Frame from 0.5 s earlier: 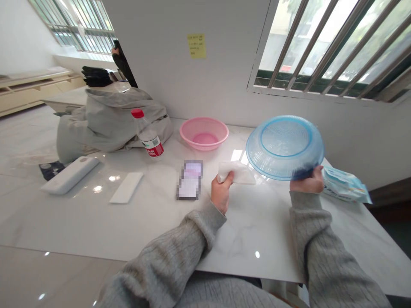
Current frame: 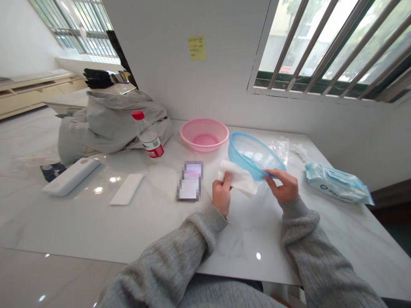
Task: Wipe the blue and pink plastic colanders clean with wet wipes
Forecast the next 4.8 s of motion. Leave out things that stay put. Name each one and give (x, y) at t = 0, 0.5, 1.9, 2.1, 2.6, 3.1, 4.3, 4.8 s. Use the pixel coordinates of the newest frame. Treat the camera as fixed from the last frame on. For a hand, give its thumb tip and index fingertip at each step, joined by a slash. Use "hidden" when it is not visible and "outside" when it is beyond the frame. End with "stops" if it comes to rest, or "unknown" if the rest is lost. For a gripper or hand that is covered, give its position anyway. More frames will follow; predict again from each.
white wet wipe: (239, 178) (238, 185) (250, 195) (250, 191) (249, 184) (249, 183) (260, 189) (258, 178)
left hand: (229, 172)/(234, 176) (225, 173)/(231, 187) (243, 184)/(250, 182) (253, 192)/(255, 180) (244, 181)/(247, 181) (239, 178)/(240, 178) (273, 234)/(277, 235) (264, 204)/(273, 199)
right hand: (266, 178)/(264, 172) (254, 183)/(250, 174) (255, 189)/(250, 184) (258, 187)/(252, 182) (260, 185)/(257, 175) (264, 181)/(262, 173) (271, 171)/(266, 167) (268, 174)/(263, 172)

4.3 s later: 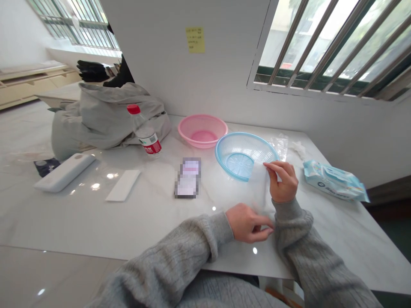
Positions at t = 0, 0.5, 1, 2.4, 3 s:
blue plastic colander: (246, 156) (246, 156) (246, 156) (275, 152) (274, 149)
white wet wipe: (258, 187) (256, 175) (254, 172) (255, 177) (287, 171)
left hand: (271, 230)/(274, 231) (262, 201)/(271, 196) (254, 190)/(261, 178) (246, 192)/(256, 179) (236, 175)/(232, 167)
right hand: (270, 169)/(265, 164) (267, 171)/(261, 169) (268, 174)/(261, 168) (255, 177)/(253, 170) (285, 166)/(285, 158)

